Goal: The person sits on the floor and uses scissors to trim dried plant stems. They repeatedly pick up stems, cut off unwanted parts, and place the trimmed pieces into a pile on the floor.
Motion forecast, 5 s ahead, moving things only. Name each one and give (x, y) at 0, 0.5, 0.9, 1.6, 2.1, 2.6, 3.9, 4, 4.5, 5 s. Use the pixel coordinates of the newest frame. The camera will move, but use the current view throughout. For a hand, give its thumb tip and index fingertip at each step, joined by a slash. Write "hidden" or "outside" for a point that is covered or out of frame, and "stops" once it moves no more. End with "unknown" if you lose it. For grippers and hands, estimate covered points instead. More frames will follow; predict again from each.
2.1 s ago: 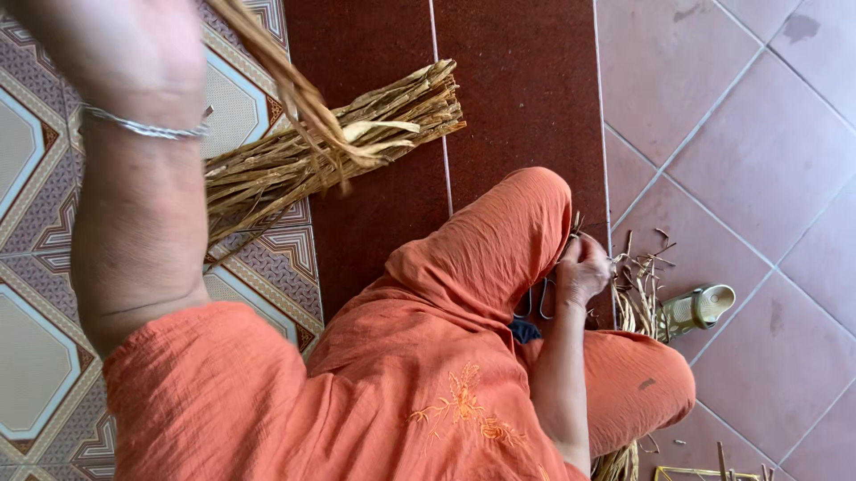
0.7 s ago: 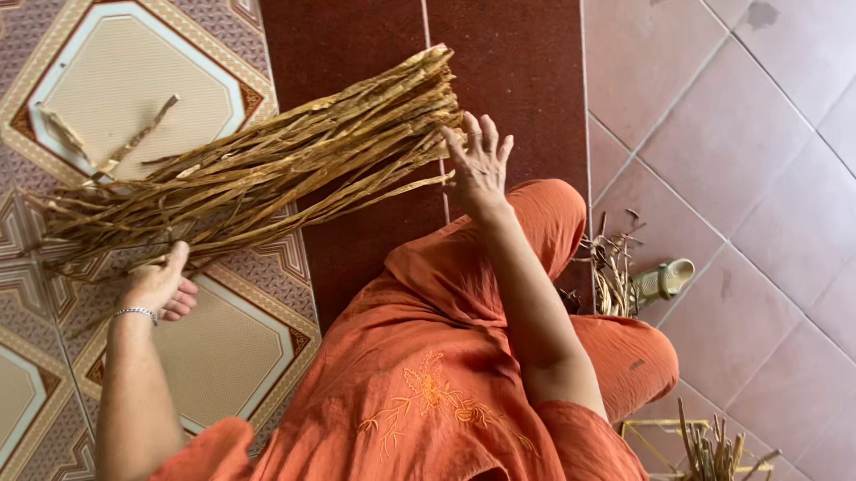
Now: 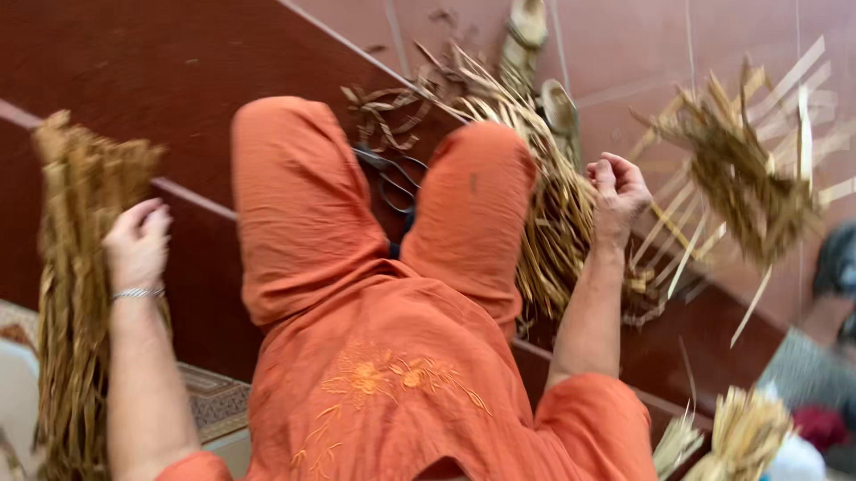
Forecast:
small bunch of dried stems: hidden hidden (574, 185) (558, 183) (597, 131) (485, 135) (423, 165) (431, 152) (399, 108) (409, 124)
left hand: (168, 207)/(164, 196) (221, 128)/(230, 124) (329, 141)/(335, 135) (320, 134)/(326, 128) (353, 134)/(358, 128) (424, 213)/(448, 114) (416, 212)/(424, 203) (410, 199)/(418, 191) (410, 127)/(415, 116) (412, 143)/(413, 128)
right hand: (597, 161)/(599, 155) (548, 210)/(579, 187) (575, 202)/(598, 184) (559, 204)/(574, 195) (621, 172)/(619, 164) (415, 184)/(413, 174) (485, 58)/(469, 43) (496, 51)/(485, 33) (427, 94)/(419, 81) (444, 86)/(433, 79)

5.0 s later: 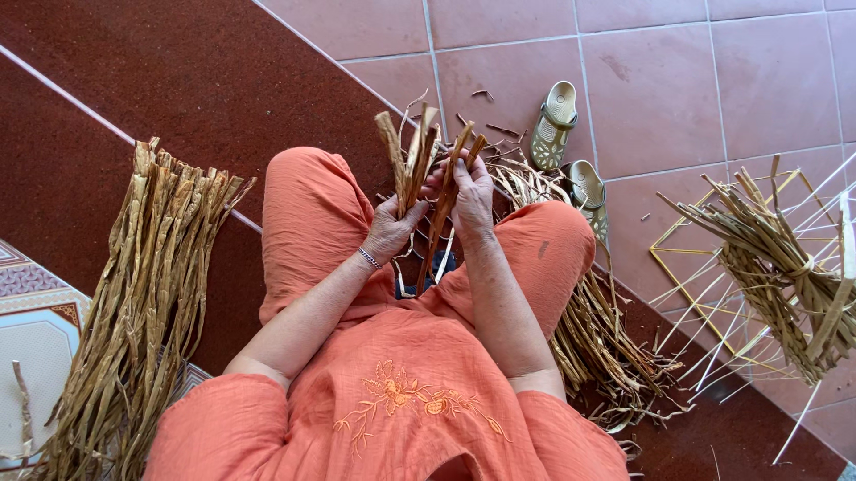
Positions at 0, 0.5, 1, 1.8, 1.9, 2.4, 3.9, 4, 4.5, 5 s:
small bunch of dried stems: (425, 187) (416, 182) (423, 200) (436, 196) (438, 197) (427, 198) (245, 206) (233, 216) (217, 284) (225, 281)
left hand: (426, 205)/(430, 192) (413, 194)/(419, 185) (420, 204)/(428, 192) (423, 227)/(432, 190) (419, 229)/(434, 188) (428, 224)/(430, 197) (73, 167)/(88, 145) outside/(11, 177) (16, 321)/(49, 317) (13, 335)/(42, 339)
right hand: (460, 158)/(452, 151) (433, 168)/(434, 164) (451, 159)/(444, 157) (448, 162)/(441, 157) (448, 163)/(442, 157) (422, 181)/(416, 172) (382, 205)/(381, 194) (387, 199)/(388, 190) (386, 223)/(382, 206) (396, 210)/(391, 201)

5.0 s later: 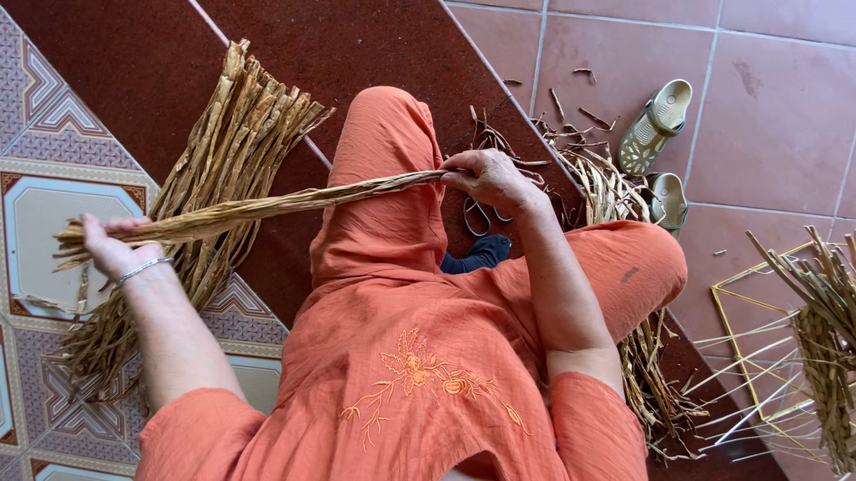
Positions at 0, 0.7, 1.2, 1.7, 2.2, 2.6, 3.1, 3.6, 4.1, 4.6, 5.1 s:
black metal scissors: (476, 206) (476, 206) (476, 206) (477, 178) (484, 182) (470, 184) (480, 178) (468, 196) (483, 176) (505, 173) (528, 174)
small bunch of dried stems: (261, 207) (316, 199) (309, 202) (305, 200) (304, 199) (303, 196) (301, 195) (299, 195) (300, 194) (301, 197) (303, 190)
left hand: (66, 205)/(91, 215) (453, 153)/(453, 143) (434, 136)/(448, 136) (432, 121)/(444, 128) (437, 128)/(441, 119) (441, 141)/(444, 129) (435, 124)/(441, 123) (440, 138)/(439, 129) (441, 134)/(437, 130) (433, 136)/(431, 140) (438, 154)/(444, 153)
right hand: (444, 180)/(442, 169) (477, 140)/(488, 121) (470, 214)/(487, 190) (469, 202)/(490, 180) (479, 193)/(472, 188) (467, 182)/(456, 172) (478, 177)/(463, 170) (456, 181)/(453, 163) (483, 173)/(465, 166) (525, 163)/(487, 151) (508, 171)/(529, 141)

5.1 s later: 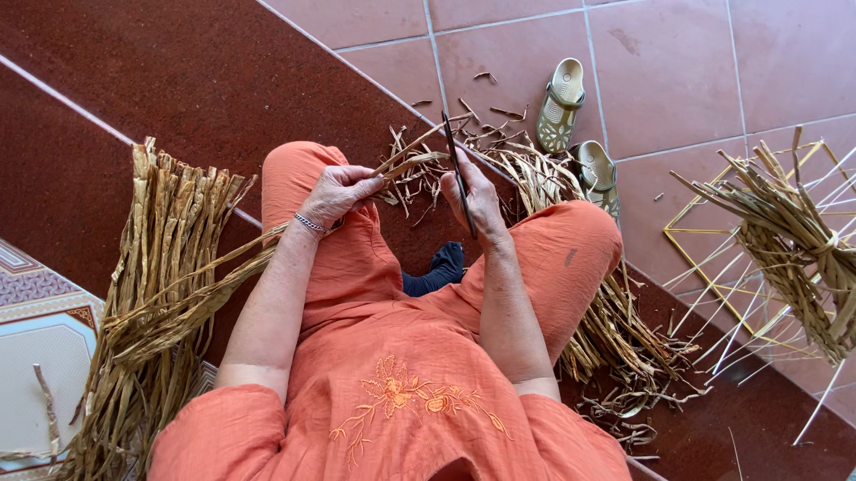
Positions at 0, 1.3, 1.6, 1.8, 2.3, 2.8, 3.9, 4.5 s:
black metal scissors: (457, 171) (447, 159) (447, 155) (447, 151) (440, 161) (448, 189) stops
small bunch of dried stems: (261, 251) hidden hidden (130, 297) (155, 315) hidden hidden hidden
right hand: (445, 176)/(457, 144) (429, 176)/(444, 155) (425, 172)/(441, 159) (428, 169)/(442, 158) (424, 149)/(434, 140) (617, 230)/(619, 223) (539, 309)/(574, 303) (529, 313)/(544, 313)

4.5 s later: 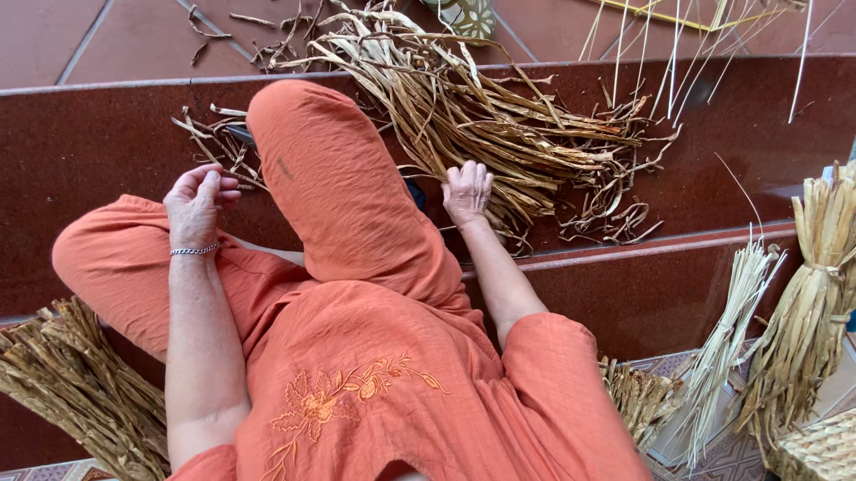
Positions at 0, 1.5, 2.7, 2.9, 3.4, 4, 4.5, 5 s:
small bunch of dried stems: (435, 140) (452, 118) outside outside (247, 109) (239, 114) (257, 129) (265, 137)
left hand: (213, 168)/(220, 164) (226, 155)/(233, 150) outside outside (271, 149)/(272, 135) (261, 153)/(260, 135) (270, 169)/(259, 143) (267, 155)/(260, 132)
right hand: (441, 179)/(451, 170) (508, 191)/(509, 167) unknown

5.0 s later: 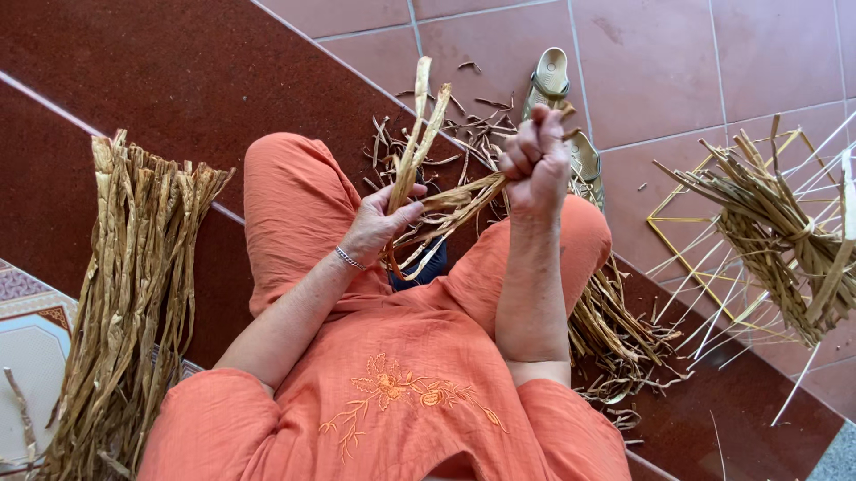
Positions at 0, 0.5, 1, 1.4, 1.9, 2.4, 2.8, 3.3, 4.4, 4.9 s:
small bunch of dried stems: (435, 200) (437, 198) (434, 205) (418, 147) (447, 163) (462, 162) (476, 174) (473, 181) (472, 153) (460, 133)
left hand: (421, 210)/(424, 191) (418, 209)/(418, 196) (393, 169)/(393, 160) (429, 168)/(427, 140) (434, 196)/(438, 174) (435, 200)/(440, 172) (436, 211)/(442, 183) (424, 196)/(429, 165) (470, 192)/(457, 102) (482, 147)/(483, 136)
right hand: (564, 114)/(535, 110) (567, 121)/(544, 121) (561, 114)/(541, 115) (432, 135)/(430, 131) (481, 122)/(472, 111) (511, 119)/(498, 115) (547, 121)/(523, 116) (530, 119)/(508, 126) (493, 127)/(481, 120) (516, 77)/outside

